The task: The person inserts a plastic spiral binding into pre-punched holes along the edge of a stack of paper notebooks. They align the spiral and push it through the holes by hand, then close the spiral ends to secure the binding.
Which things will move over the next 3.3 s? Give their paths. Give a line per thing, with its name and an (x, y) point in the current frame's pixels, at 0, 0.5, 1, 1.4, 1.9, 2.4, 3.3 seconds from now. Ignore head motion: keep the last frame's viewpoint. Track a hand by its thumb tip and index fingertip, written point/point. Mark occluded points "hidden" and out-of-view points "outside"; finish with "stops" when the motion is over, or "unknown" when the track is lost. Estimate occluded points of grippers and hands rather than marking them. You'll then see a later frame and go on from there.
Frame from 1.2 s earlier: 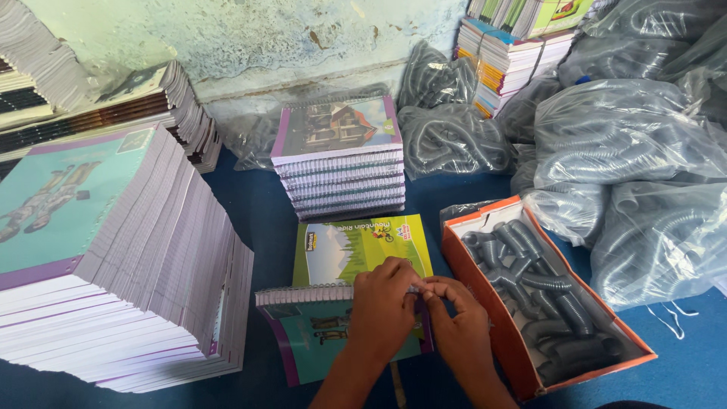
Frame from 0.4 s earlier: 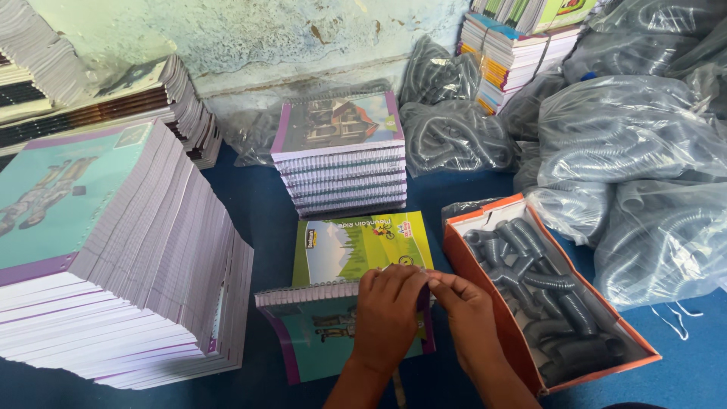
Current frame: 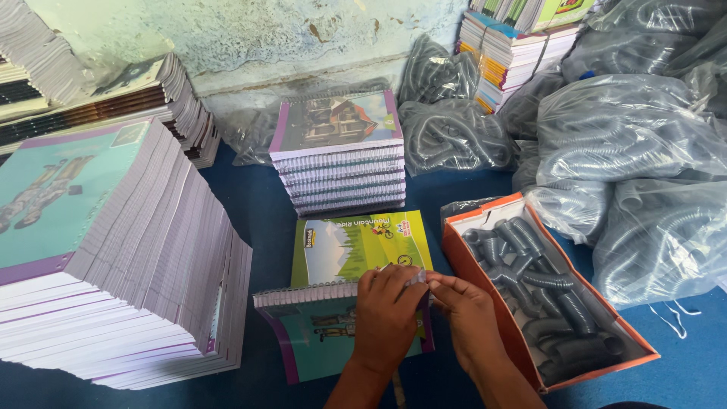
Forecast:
teal spiral-bound notebook: (343, 326) (343, 325) (345, 325) (344, 325) (352, 321) (360, 316) (368, 238)
left hand: (415, 291)/(423, 281) (414, 285)/(421, 272) (417, 289)/(420, 272) (420, 295)/(421, 275) (299, 286)/(297, 250) (294, 302)/(289, 283) (300, 227)/(291, 213)
right hand: (434, 283)/(424, 278) (430, 285)/(421, 275) (435, 278)/(426, 279) (430, 288)/(429, 265) (417, 300)/(416, 286) (426, 289)/(423, 278) (444, 218)/(438, 212)

